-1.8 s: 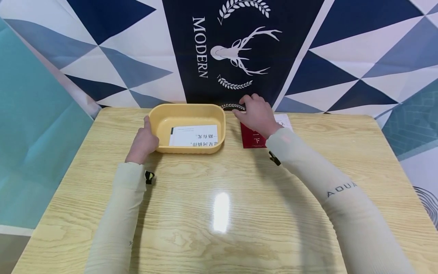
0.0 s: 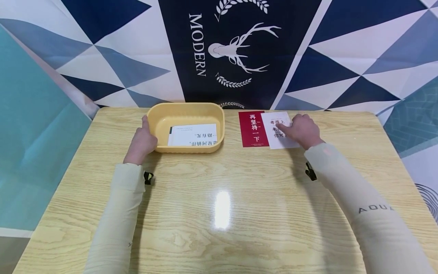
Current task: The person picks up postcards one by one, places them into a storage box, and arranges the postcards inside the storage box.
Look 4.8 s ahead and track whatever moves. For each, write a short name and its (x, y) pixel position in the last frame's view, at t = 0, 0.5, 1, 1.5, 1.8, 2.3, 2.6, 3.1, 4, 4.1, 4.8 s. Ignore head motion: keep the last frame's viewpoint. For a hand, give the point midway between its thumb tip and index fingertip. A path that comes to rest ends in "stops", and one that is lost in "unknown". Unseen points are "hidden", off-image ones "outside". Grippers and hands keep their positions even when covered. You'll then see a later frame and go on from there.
right hand: (293, 129) (293, 132) (291, 133) (290, 133) (291, 133) (294, 127) (293, 125) (303, 120) (298, 119) (297, 119) (288, 119)

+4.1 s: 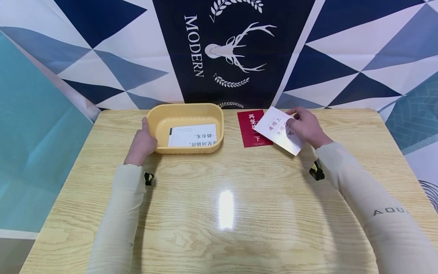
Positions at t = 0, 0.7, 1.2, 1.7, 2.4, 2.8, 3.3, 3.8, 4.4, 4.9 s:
white postcard with red characters: (281, 131) (276, 132) (273, 130) (268, 130) (260, 129) (257, 128) (254, 127) (252, 127) (248, 127) (246, 127)
right hand: (296, 117) (287, 117) (283, 116) (277, 115) (266, 114) (263, 113) (260, 113) (257, 111) (253, 112) (250, 112)

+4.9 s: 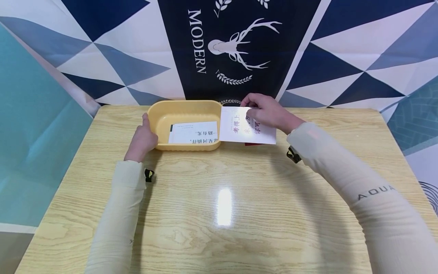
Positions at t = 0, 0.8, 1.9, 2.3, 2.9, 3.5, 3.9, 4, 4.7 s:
white postcard with red characters: (248, 125) (238, 124) (225, 122) (223, 122) (216, 122) (208, 122) (203, 121) (203, 121) (197, 120)
right hand: (252, 110) (243, 108) (228, 107) (225, 106) (219, 106) (211, 107) (205, 106) (205, 106) (201, 105)

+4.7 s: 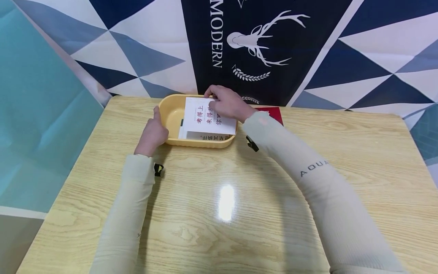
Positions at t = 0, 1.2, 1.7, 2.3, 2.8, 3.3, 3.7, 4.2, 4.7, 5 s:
white postcard with red characters: (210, 116) (206, 125) (204, 128) stops
right hand: (215, 101) (210, 111) (207, 119) (207, 121) (210, 127) (212, 120) (226, 108) (252, 102) (280, 109) (286, 117)

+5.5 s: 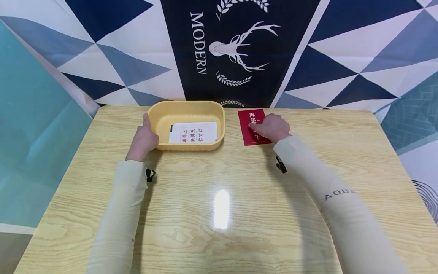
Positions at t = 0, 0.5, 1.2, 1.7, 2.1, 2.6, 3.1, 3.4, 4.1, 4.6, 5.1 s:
red postcard with white characters: (255, 127) (254, 127) (254, 127) (254, 127) (256, 123) (256, 121) (251, 119) (248, 118) (239, 117) (231, 116) (224, 115)
right hand: (266, 128) (266, 130) (269, 128) (273, 121) (276, 114) (274, 108) (267, 104) (262, 103) (252, 102) (243, 101) (234, 100)

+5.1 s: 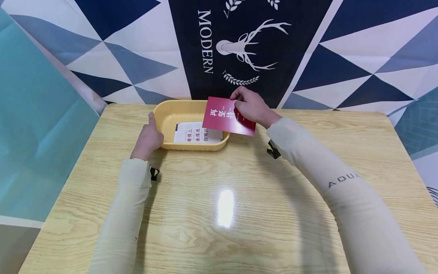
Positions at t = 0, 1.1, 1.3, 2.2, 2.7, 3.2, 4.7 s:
red postcard with white characters: (230, 116) (213, 119) (209, 118) (200, 123) (200, 125) (199, 128) hidden
right hand: (241, 100) (221, 102) (217, 102) (207, 106) (206, 108) (205, 114) unknown

